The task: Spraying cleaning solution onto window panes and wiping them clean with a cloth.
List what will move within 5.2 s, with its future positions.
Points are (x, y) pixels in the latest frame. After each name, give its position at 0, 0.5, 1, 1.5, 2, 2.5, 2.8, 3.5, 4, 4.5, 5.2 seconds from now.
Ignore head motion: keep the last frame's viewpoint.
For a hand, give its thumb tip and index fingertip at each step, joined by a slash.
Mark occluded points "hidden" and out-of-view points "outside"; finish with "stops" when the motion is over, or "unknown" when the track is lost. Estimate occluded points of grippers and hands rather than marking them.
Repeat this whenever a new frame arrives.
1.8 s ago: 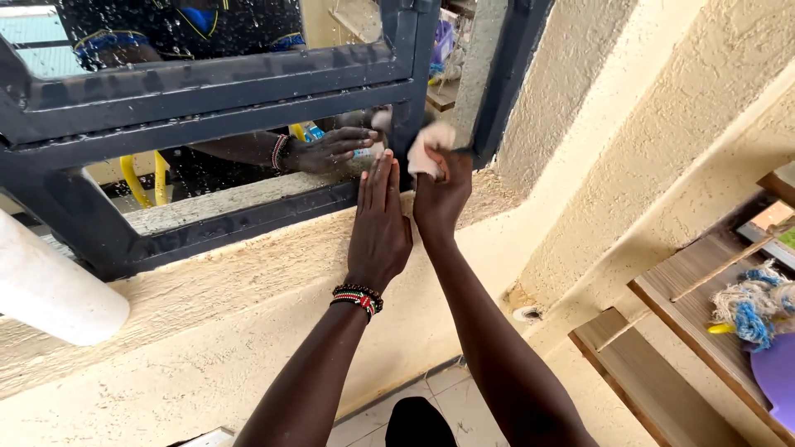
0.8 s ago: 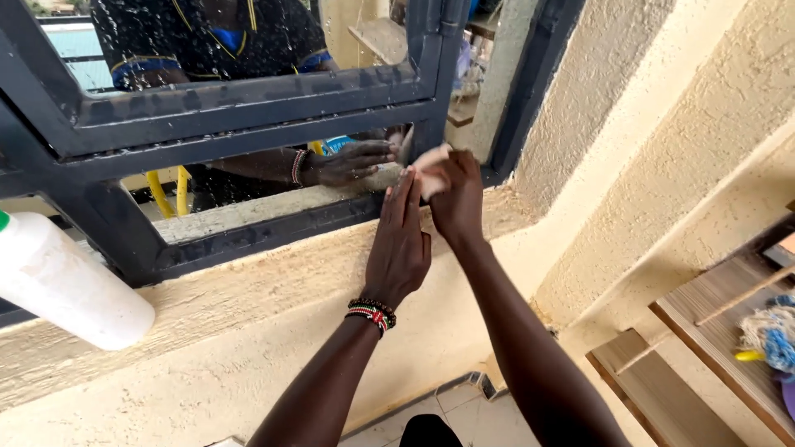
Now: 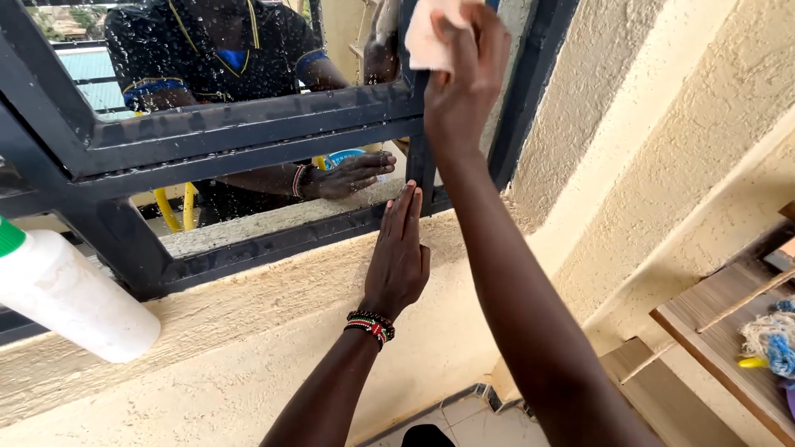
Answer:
pale pink cloth: (432, 34) (463, 51) (434, 122) (452, 183) (439, 186) (470, 185) (464, 200) (445, 180) (440, 180) (436, 184) (444, 197)
right hand: (451, 54)/(442, 19) (455, 69)/(465, 61) (441, 159)/(434, 133) (461, 204)/(451, 185) (441, 210)/(431, 189) (467, 175)/(454, 170) (457, 186)/(452, 183) (430, 192)/(439, 185) (431, 190)/(436, 186) (427, 192)/(440, 192) (434, 196)/(441, 194)

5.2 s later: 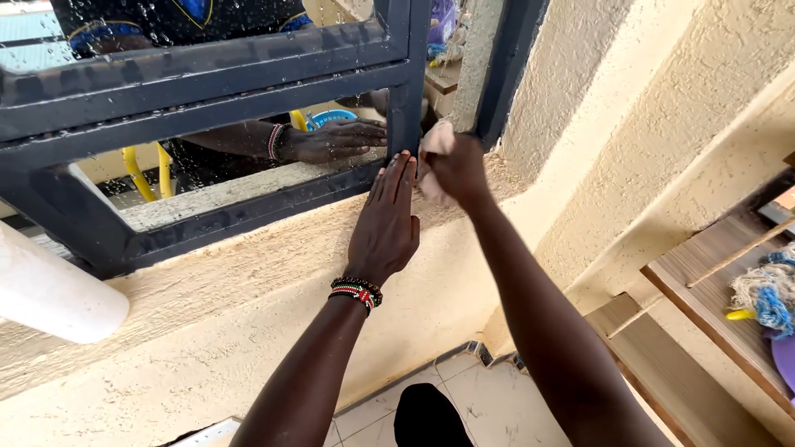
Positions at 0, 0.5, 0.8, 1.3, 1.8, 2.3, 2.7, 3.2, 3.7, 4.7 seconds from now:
pale pink cloth: (435, 154) (437, 140) (488, 133) (449, 200) (264, 269) (277, 289) stops
white spray bottle with green collar: (55, 291) (55, 291) (55, 291) (55, 291) (55, 291) outside (128, 235) (288, 208) (392, 188) (380, 149)
left hand: (407, 213)/(409, 157) (408, 212)/(409, 157) (413, 212)/(414, 160) (423, 235)/(429, 199) (223, 265)/(212, 221) outside (102, 137)/(87, 70) (224, 133)/(207, 51) (344, 115)/(341, 43) (280, 129)/(277, 61)
right hand: (424, 153)/(432, 151) (423, 151)/(435, 141) (483, 135)/(489, 130) (463, 163)/(456, 158) (281, 192)/(295, 163) outside (170, 81)/(178, 71) (292, 88)/(301, 81) (377, 88)/(381, 84) (381, 30)/(388, 35)

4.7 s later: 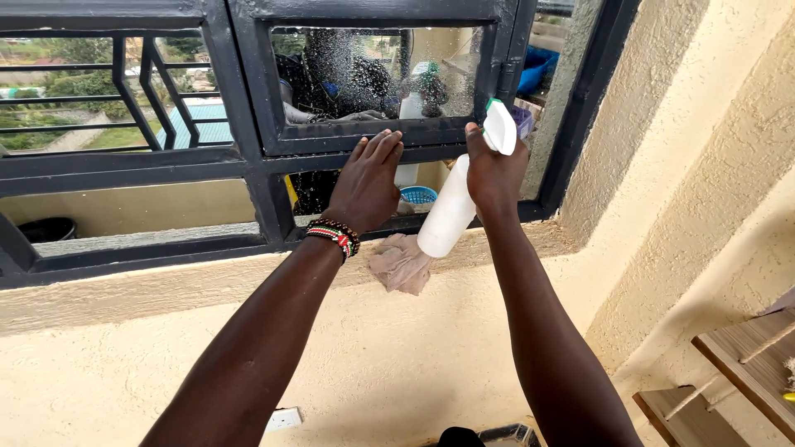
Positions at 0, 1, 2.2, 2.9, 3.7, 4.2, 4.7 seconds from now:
white spray bottle with green collar: (456, 196) (331, 195) (402, 225) (420, 235) (304, 231) (195, 218) (180, 221)
left hand: (391, 184)/(398, 142) (280, 179)/(271, 141) (320, 193)/(319, 153) (344, 202)/(345, 164) (285, 216)/(288, 200) (231, 237)/(181, 194) (232, 259)/(143, 211)
right hand: (468, 128)/(472, 131) (302, 127)/(311, 129) (395, 157)/(401, 154) (412, 172)/(418, 163) (275, 165)/(289, 171) (180, 202)/(209, 181) (188, 232)/(207, 184)

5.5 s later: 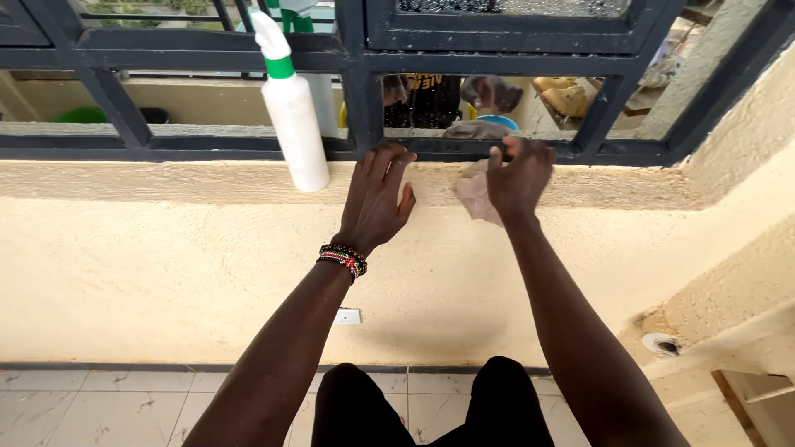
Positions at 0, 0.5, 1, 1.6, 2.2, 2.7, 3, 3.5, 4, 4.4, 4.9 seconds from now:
pale pink cloth: (477, 194) (512, 178) (540, 106) outside outside outside outside outside outside outside outside
left hand: (409, 185)/(409, 156) (491, 176)/(487, 133) (543, 82)/(530, 84) outside outside outside outside outside outside outside outside
right hand: (495, 151)/(506, 145) (505, 172)/(516, 159) (518, 123)/(544, 86) outside outside outside outside outside outside outside (491, 18)/(468, 4)

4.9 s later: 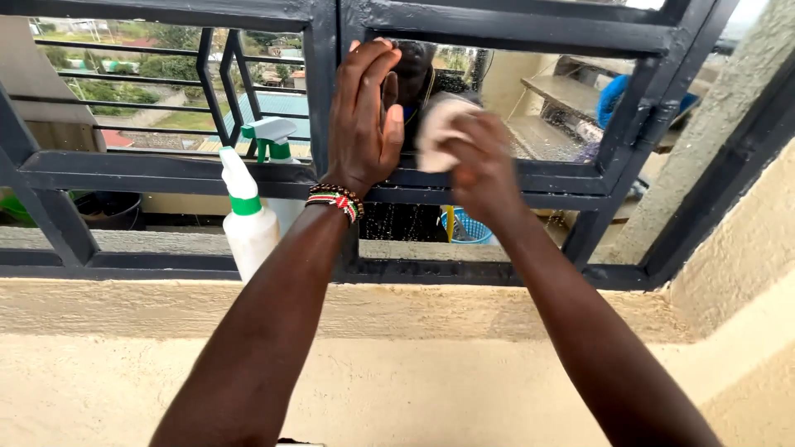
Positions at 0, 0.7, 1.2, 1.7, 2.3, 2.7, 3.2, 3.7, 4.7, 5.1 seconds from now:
pale pink cloth: (443, 130) (448, 144) (402, 147) (438, 151) (420, 152) (474, 153) (406, 157) (488, 156) (595, 157) (593, 159)
left hand: (398, 106)/(393, 54) (367, 123)/(383, 87) (356, 191)/(370, 147) (353, 199)/(369, 151) (358, 199)/(362, 152) (362, 193)/(371, 150) (359, 198)/(366, 155) (362, 202)/(369, 157) (481, 198)/(492, 164) (473, 203)/(484, 169)
right hand: (463, 157)/(440, 144) (459, 164)/(446, 149) (396, 172)/(389, 150) (419, 162)/(411, 146) (413, 158)/(406, 151) (456, 155)/(452, 146) (420, 172)/(408, 163) (496, 172)/(483, 156) (578, 183)/(585, 155) (585, 181)/(595, 160)

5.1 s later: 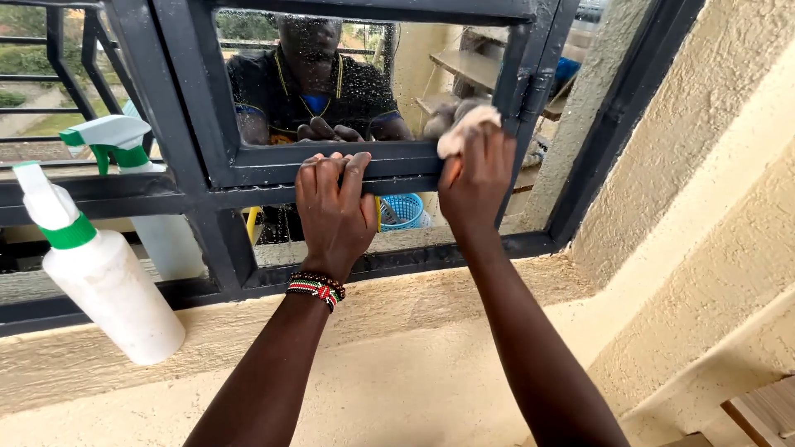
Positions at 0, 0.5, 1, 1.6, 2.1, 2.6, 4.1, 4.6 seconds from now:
pale pink cloth: (467, 129) (377, 91) (357, 67) (435, 59) (375, 113) (352, 137) (477, 162) (507, 137)
left hand: (359, 187)/(362, 150) (328, 188)/(337, 149) (275, 187)/(282, 162) (278, 193)/(280, 153) (267, 196)/(269, 168) (288, 187)/(289, 153) (421, 191)/(416, 148) (417, 192)/(413, 149)
right hand: (463, 151)/(468, 130) (394, 127)/(374, 94) (315, 113)/(312, 67) (401, 89)/(422, 52) (375, 148)/(367, 131) (359, 172)/(344, 154) (463, 175)/(477, 160) (495, 145)/(507, 131)

